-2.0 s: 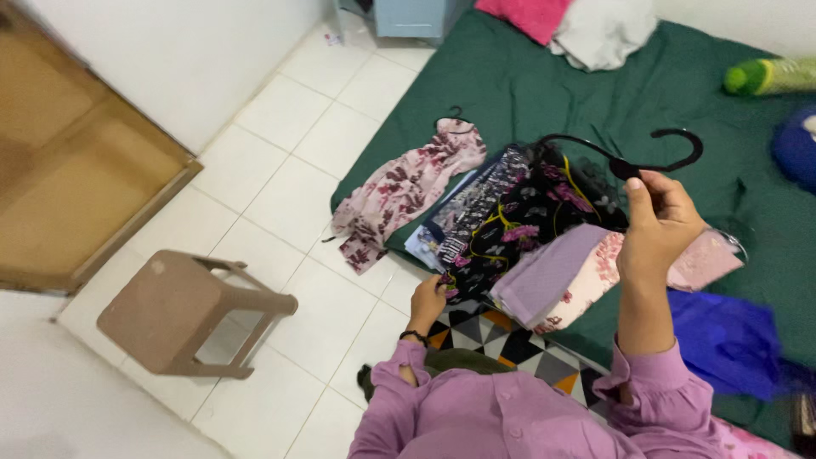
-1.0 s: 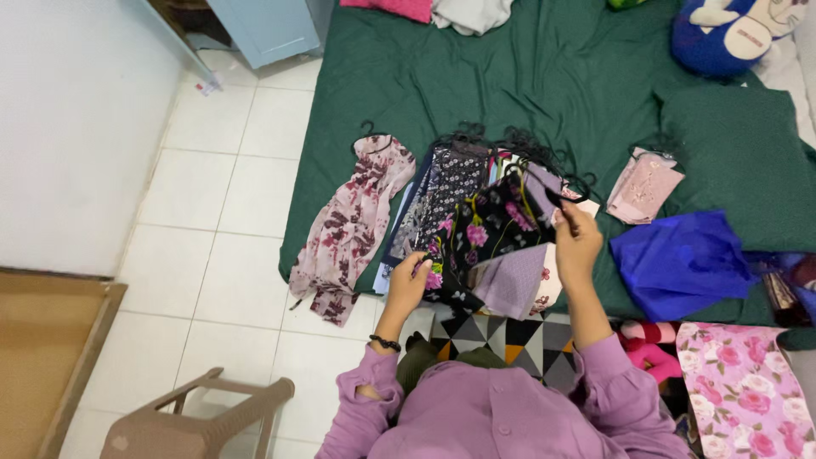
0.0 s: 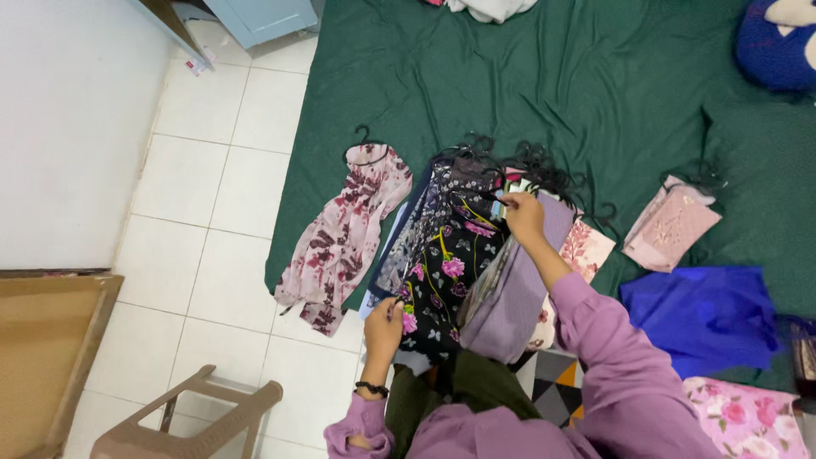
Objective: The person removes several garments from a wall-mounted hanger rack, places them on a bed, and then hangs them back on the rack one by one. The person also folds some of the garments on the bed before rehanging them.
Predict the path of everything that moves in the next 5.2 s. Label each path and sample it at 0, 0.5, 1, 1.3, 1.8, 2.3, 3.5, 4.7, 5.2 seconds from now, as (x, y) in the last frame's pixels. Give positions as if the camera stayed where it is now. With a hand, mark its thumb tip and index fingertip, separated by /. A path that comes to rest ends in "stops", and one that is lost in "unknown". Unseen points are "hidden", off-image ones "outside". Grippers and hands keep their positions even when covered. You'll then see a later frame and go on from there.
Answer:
black floral scarf on hanger: (446, 272) (442, 242) (435, 237) stops
left hand: (400, 304)/(398, 303) (411, 275)/(404, 268) (414, 240)/(420, 234) (371, 285)/(375, 275) outside outside outside unknown
right hand: (510, 205)/(503, 197) (504, 164)/(503, 153) (495, 203)/(487, 196) (432, 280)/(422, 276) (271, 390)/(259, 382) outside unknown

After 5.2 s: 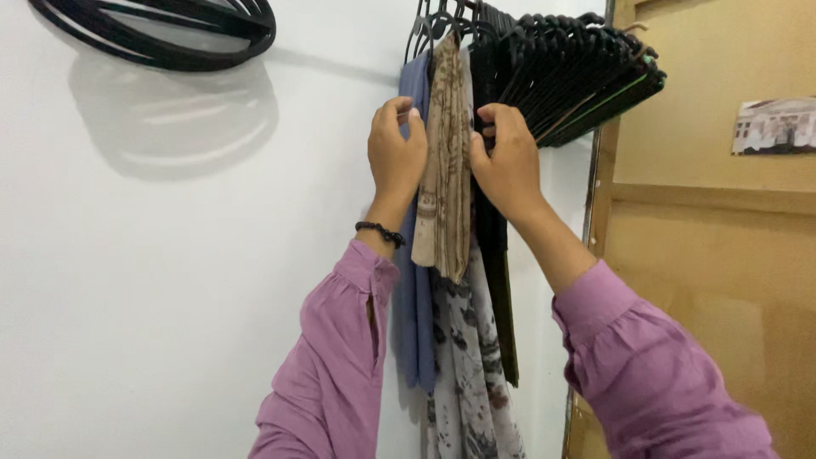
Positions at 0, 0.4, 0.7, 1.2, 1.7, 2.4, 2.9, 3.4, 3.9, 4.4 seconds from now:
plain blue scarf on hanger: (412, 287) (412, 287) (426, 306) (397, 111) (387, 223) outside outside outside hidden hidden
left hand: (414, 112)/(410, 101) (424, 63)/(423, 65) (428, 65)/(427, 67) (430, 50)/(430, 79) (459, 156)/(459, 151) outside outside unknown
right hand: (477, 134)/(483, 113) (454, 154)/(483, 130) (438, 180)/(466, 139) (452, 200)/(458, 166) (496, 208)/(505, 189) outside outside unknown

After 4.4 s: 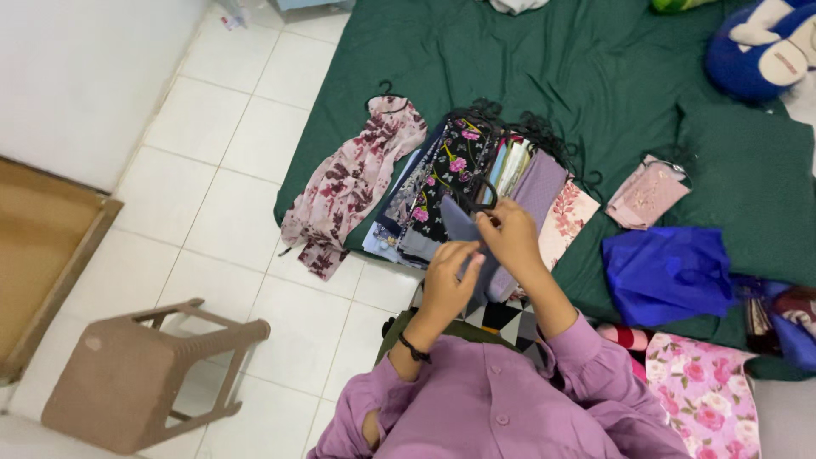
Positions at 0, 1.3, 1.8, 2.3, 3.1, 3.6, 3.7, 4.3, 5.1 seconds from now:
plain blue scarf on hanger: (464, 232) (504, 156) (463, 203) (441, 191) (427, 193) (427, 193) (427, 193) (427, 193) hidden
left hand: (479, 259)/(476, 246) (420, 217)/(411, 211) (415, 205)/(407, 203) (390, 207)/(385, 208) (396, 176)/(391, 169) (355, 183)/(352, 177) (332, 219)/(330, 211) outside outside
right hand: (480, 218)/(485, 218) (594, 37)/(586, 46) (542, 123)/(536, 118) (513, 80)/(512, 80) (520, 107)/(520, 94) (459, 108)/(453, 104) (421, 125)/(413, 122) (200, 310)/(192, 313) outside

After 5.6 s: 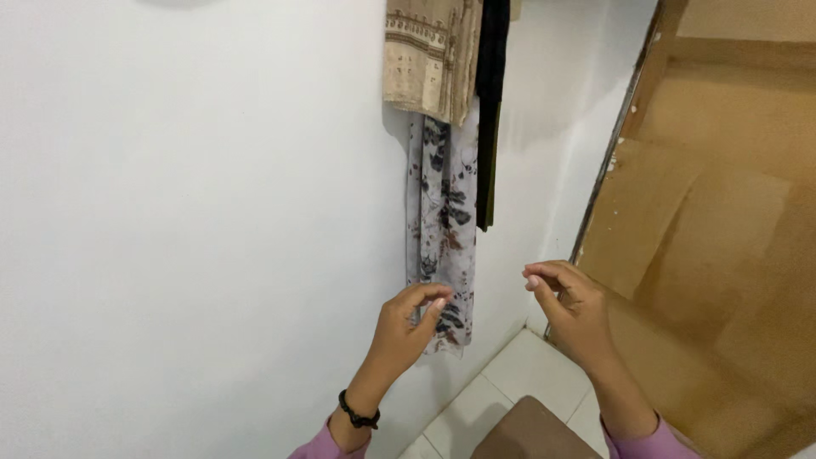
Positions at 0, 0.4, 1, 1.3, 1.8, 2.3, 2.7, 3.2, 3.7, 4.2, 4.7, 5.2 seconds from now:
beige patterned scarf on hanger: (431, 57) (431, 57) (431, 57) (431, 57) (431, 57) (431, 57) (421, 12) (412, 41) (462, 163) (538, 328) (546, 423) outside
left hand: (443, 300)/(449, 289) (410, 202)/(417, 190) (444, 111)/(416, 69) (428, 94)/(424, 65) (409, 64)/(406, 43) (406, 55)/(395, 31) (404, 58)/(391, 32) (400, 42)/(384, 19) (425, 91)/(401, 64) (508, 277)/(510, 273) (526, 361)/(531, 361) (503, 438)/(513, 441)
right hand: (533, 279)/(527, 269) (507, 195)/(504, 187) (473, 92)/(472, 85) (466, 58)/(464, 50) outside outside outside outside (559, 35)/(573, 38) (610, 282)/(616, 283) (622, 388)/(629, 383) outside

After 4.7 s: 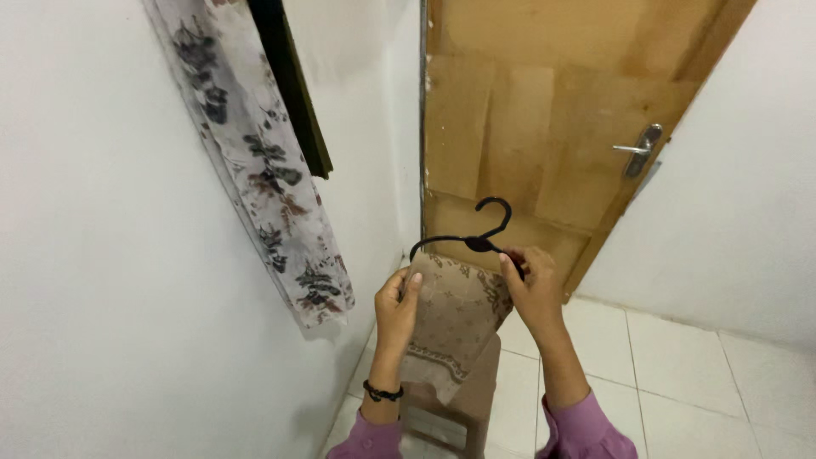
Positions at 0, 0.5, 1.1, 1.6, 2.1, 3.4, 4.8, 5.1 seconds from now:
beige patterned scarf on hanger: (455, 319) (460, 412) outside outside outside hidden hidden hidden
left hand: (419, 274)/(423, 272) (423, 354)/(433, 350) outside outside outside unknown
right hand: (503, 258)/(507, 252) (522, 379)/(522, 373) outside unknown

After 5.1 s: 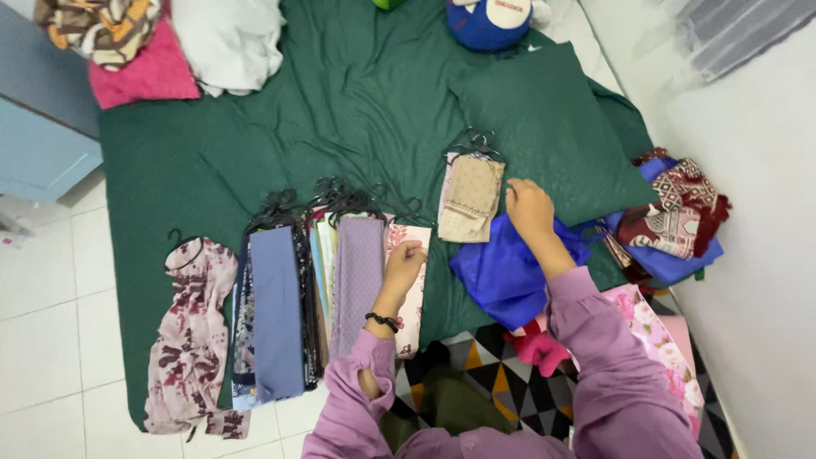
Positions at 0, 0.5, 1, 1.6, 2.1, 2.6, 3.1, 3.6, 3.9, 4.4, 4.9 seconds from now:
left hand: (424, 253)/(421, 244) (372, 318)/(368, 304) outside outside outside outside outside outside outside outside outside
right hand: (510, 192)/(511, 182) (456, 246)/(452, 235) (286, 416)/(279, 409) outside outside outside outside outside outside outside outside

